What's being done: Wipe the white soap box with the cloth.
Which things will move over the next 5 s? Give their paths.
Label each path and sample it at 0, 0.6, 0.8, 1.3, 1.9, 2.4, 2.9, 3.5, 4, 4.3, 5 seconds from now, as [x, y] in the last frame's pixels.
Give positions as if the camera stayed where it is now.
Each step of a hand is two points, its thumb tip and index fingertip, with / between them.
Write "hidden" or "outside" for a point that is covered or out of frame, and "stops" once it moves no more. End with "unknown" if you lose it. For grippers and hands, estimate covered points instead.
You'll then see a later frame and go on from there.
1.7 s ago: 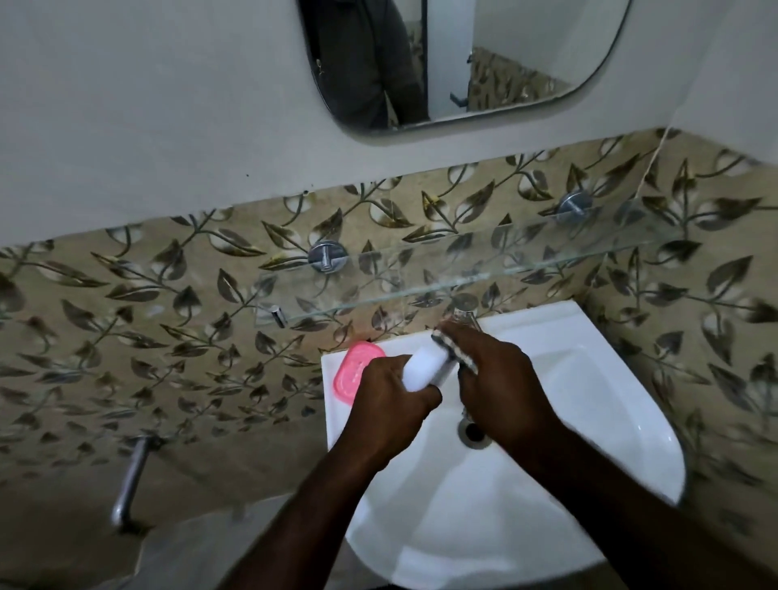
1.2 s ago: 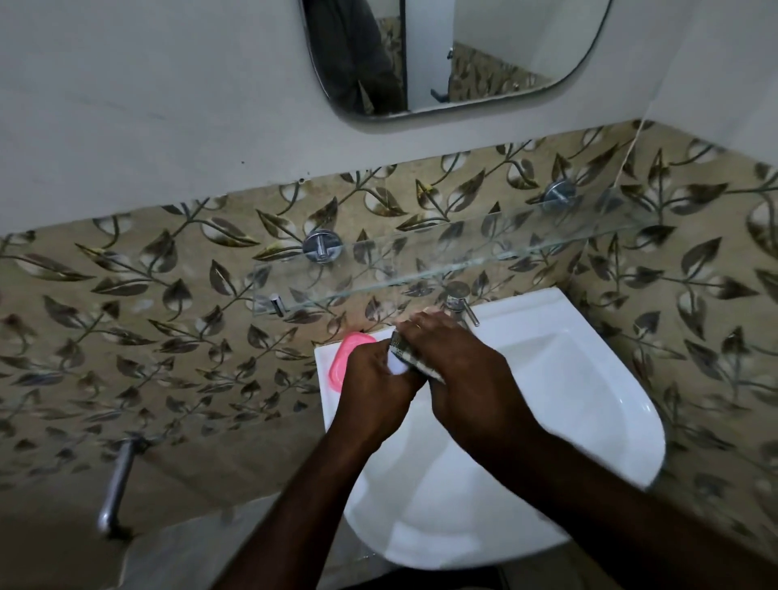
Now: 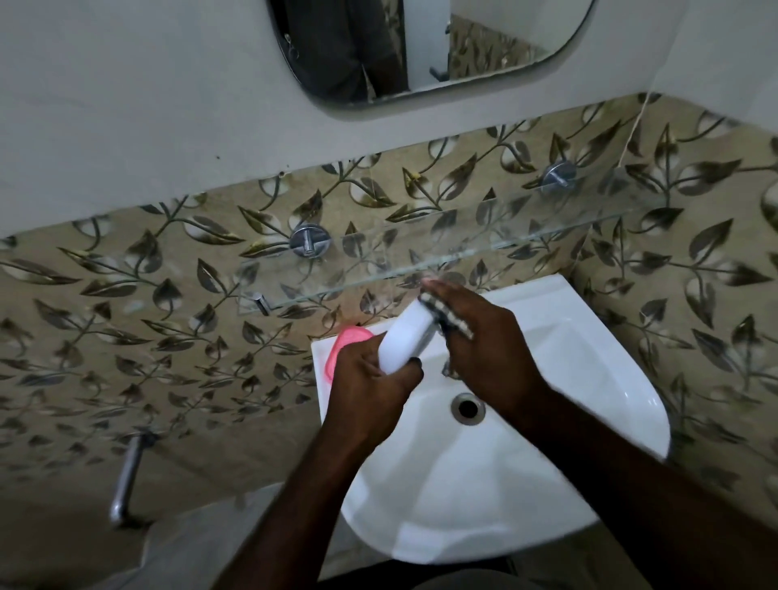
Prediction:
white soap box lid: [407, 337] [420, 346] [407, 360] [399, 342] [396, 342] [391, 354] [399, 347] [400, 344] [404, 339] [393, 340] [382, 325]
checkered cloth: [447, 319] [476, 337] [454, 337] [406, 326] [407, 312] [385, 329] [407, 309] [402, 316] [412, 301] [419, 319] [450, 373]
left hand: [416, 362]/[401, 379] [419, 365]/[428, 334] [428, 359]/[424, 339] [414, 349]/[417, 358] [411, 360]/[410, 350] [409, 349]/[397, 370] [405, 368]/[408, 356] [414, 348]/[407, 365] [412, 364]/[411, 360] [413, 359]/[414, 330] [328, 297]/[365, 282]
right hand: [457, 325]/[421, 283] [447, 314]/[437, 292] [426, 338]/[410, 305] [434, 342]/[410, 308] [432, 330]/[410, 290] [416, 340]/[397, 286] [436, 341]/[414, 309] [436, 350]/[424, 298] [443, 334]/[423, 287] [431, 334]/[401, 301] [430, 351]/[408, 336]

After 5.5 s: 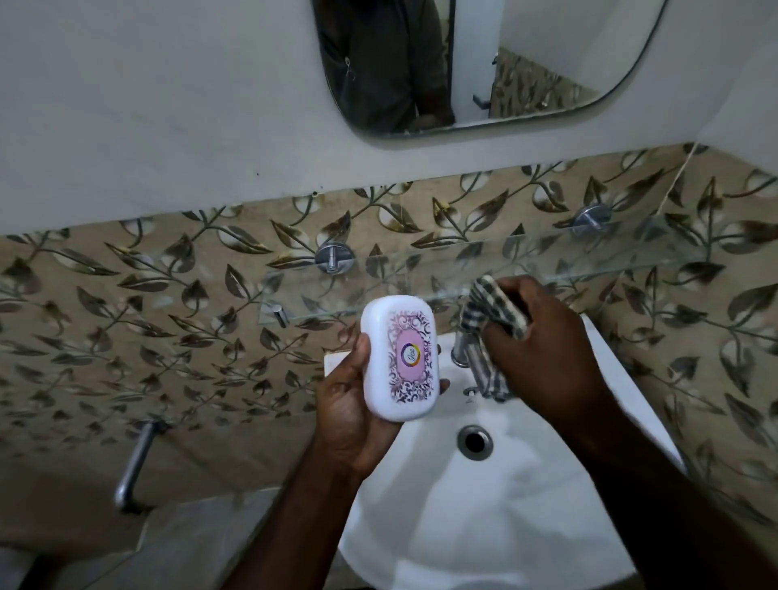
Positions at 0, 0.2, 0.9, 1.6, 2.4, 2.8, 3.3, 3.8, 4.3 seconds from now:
white soap box lid: [401, 358] [403, 366] [400, 337] [395, 329] [383, 338] [383, 327] [413, 355] [408, 335] [430, 316]
checkered cloth: [486, 337] [418, 338] [386, 383] [415, 306] [383, 330] [396, 337] [423, 307] [433, 373] [481, 391]
left hand: [382, 335]/[409, 316] [396, 336]/[428, 326] [379, 328]/[421, 336] [375, 305]/[411, 294] [362, 317]/[399, 307] [361, 307]/[399, 301] [385, 327]/[422, 316] [390, 312]/[422, 312] [471, 320]/[441, 284]
right hand: [486, 322]/[482, 293] [432, 352]/[410, 316] [400, 389]/[369, 355] [415, 314]/[392, 274] [382, 333]/[360, 300] [402, 340]/[376, 303] [425, 314]/[406, 280] [423, 332]/[414, 314] [462, 345]/[439, 331]

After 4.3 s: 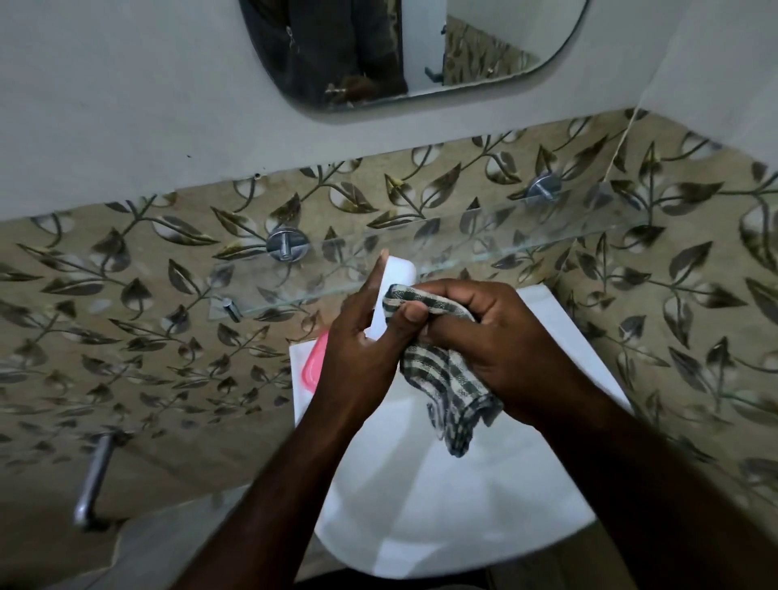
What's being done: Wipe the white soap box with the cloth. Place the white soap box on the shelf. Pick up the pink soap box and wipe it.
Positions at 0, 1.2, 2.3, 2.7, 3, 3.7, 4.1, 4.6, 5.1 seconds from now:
white soap box lid: [389, 297] [413, 295] [487, 224] stops
pink slotted soap box: [315, 365] [315, 365] [315, 365] [315, 365] [315, 365] [375, 353] [391, 374] [376, 393] [380, 373]
checkered cloth: [440, 369] [441, 373] [487, 332] [434, 366] [412, 387] [435, 399] [451, 407] [458, 406] [416, 370]
left hand: [425, 297]/[396, 263] [416, 275]/[425, 269] [502, 239]/[496, 221] [390, 340]/[385, 339] [371, 371]/[315, 341] [406, 368]/[344, 335] [370, 356]/[340, 351] [343, 352]/[374, 345] [356, 338]/[394, 331]
right hand: [419, 324]/[394, 312] [433, 331]/[427, 320] [490, 311]/[485, 291] [427, 349]/[419, 339] [407, 369]/[398, 365] [408, 352]/[403, 352] [412, 358]/[425, 382] [409, 364]/[417, 389] [395, 338]/[393, 339]

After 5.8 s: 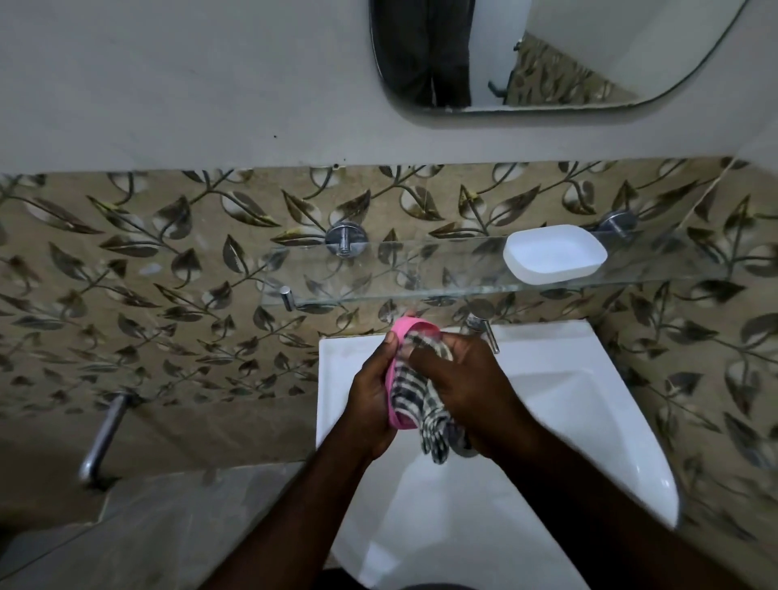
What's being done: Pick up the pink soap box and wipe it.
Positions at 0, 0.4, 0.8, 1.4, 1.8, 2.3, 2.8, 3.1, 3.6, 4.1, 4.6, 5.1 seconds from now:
pink slotted soap box: [405, 371] [398, 380] [408, 392] [430, 373] [429, 366] [432, 360] [424, 375] [413, 369] [410, 363] [400, 372] [391, 371] [388, 372]
checkered cloth: [421, 392] [416, 399] [435, 406] [446, 434] [448, 433] [456, 406] [446, 389] [439, 451] [432, 450] [421, 422] [422, 425] [415, 437]
left hand: [397, 339]/[435, 341] [397, 345]/[434, 347] [414, 348]/[439, 342] [413, 340]/[457, 355] [423, 338]/[437, 334] [423, 325]/[441, 330] [410, 329]/[439, 337] [387, 323]/[426, 327] [375, 317]/[425, 321] [372, 317]/[410, 331] [357, 322]/[408, 339] [353, 324]/[401, 336]
right hand: [407, 345]/[399, 350] [403, 342]/[398, 346] [420, 345]/[413, 357] [421, 383]/[421, 398] [422, 384]/[426, 403] [432, 349]/[430, 367] [426, 336]/[421, 348] [407, 418]/[426, 426] [402, 418]/[404, 424] [415, 427]/[400, 412] [402, 428]/[392, 417] [395, 443]/[383, 423]

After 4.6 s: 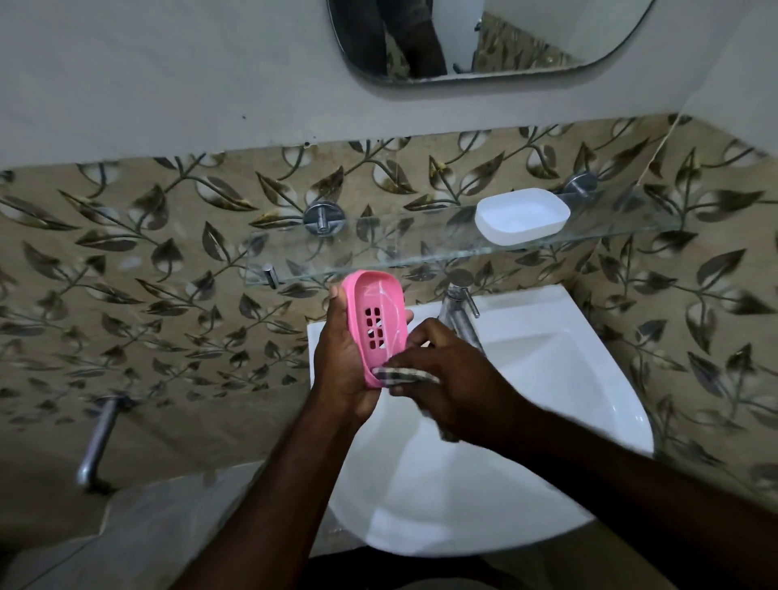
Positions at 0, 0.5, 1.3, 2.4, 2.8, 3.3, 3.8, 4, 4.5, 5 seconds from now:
pink slotted soap box: [376, 328] [374, 329] [402, 317] [408, 323] [412, 309] [421, 305] [435, 301] [429, 300] stops
checkered cloth: [408, 378] [403, 388] [416, 380] [428, 352] [432, 331] [435, 330] [440, 339] [447, 328] [449, 326] [438, 341]
left hand: [340, 291]/[391, 306] [336, 292]/[384, 304] [411, 315]/[418, 306] [405, 302]/[405, 294] [412, 280]/[411, 280] [416, 279]/[418, 275] [415, 283]/[441, 281] [419, 275]/[428, 272] [417, 279]/[428, 278] [414, 285]/[431, 278]
right hand: [390, 382]/[380, 374] [385, 395]/[372, 379] [395, 361]/[386, 349] [434, 350]/[405, 339] [438, 331]/[417, 323] [443, 332]/[423, 320] [441, 340]/[421, 323] [456, 330]/[432, 318] [446, 324]/[431, 320] [440, 341]/[420, 329]

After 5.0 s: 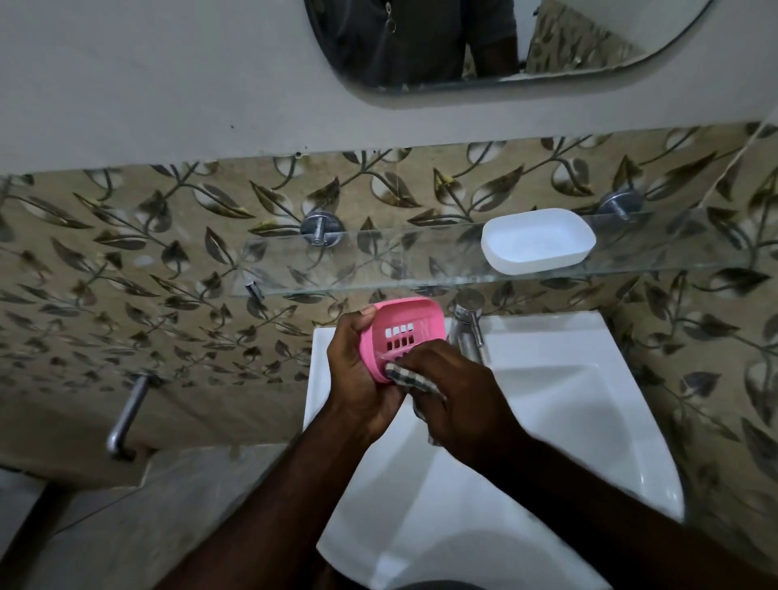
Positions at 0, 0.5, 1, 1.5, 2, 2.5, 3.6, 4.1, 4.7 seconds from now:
pink slotted soap box: [401, 337] [395, 341] [370, 350] [378, 344] [384, 364] [377, 347] [397, 344] [386, 358] [379, 382]
checkered cloth: [412, 381] [424, 380] [405, 403] [403, 407] [411, 416] [397, 400] [400, 425] [402, 411] [444, 421]
left hand: [386, 319]/[412, 309] [377, 315]/[413, 316] [337, 315]/[395, 320] [354, 303]/[405, 320] [364, 316]/[415, 340] [360, 291]/[406, 326] [384, 322]/[415, 346] [373, 327]/[404, 347] [357, 340]/[414, 361]
right hand: [415, 380]/[395, 365] [415, 386]/[408, 368] [399, 394]/[385, 386] [385, 397]/[382, 396] [404, 411]/[391, 395] [397, 403]/[381, 387] [386, 402]/[384, 393] [397, 417]/[382, 401] [419, 387]/[419, 382]

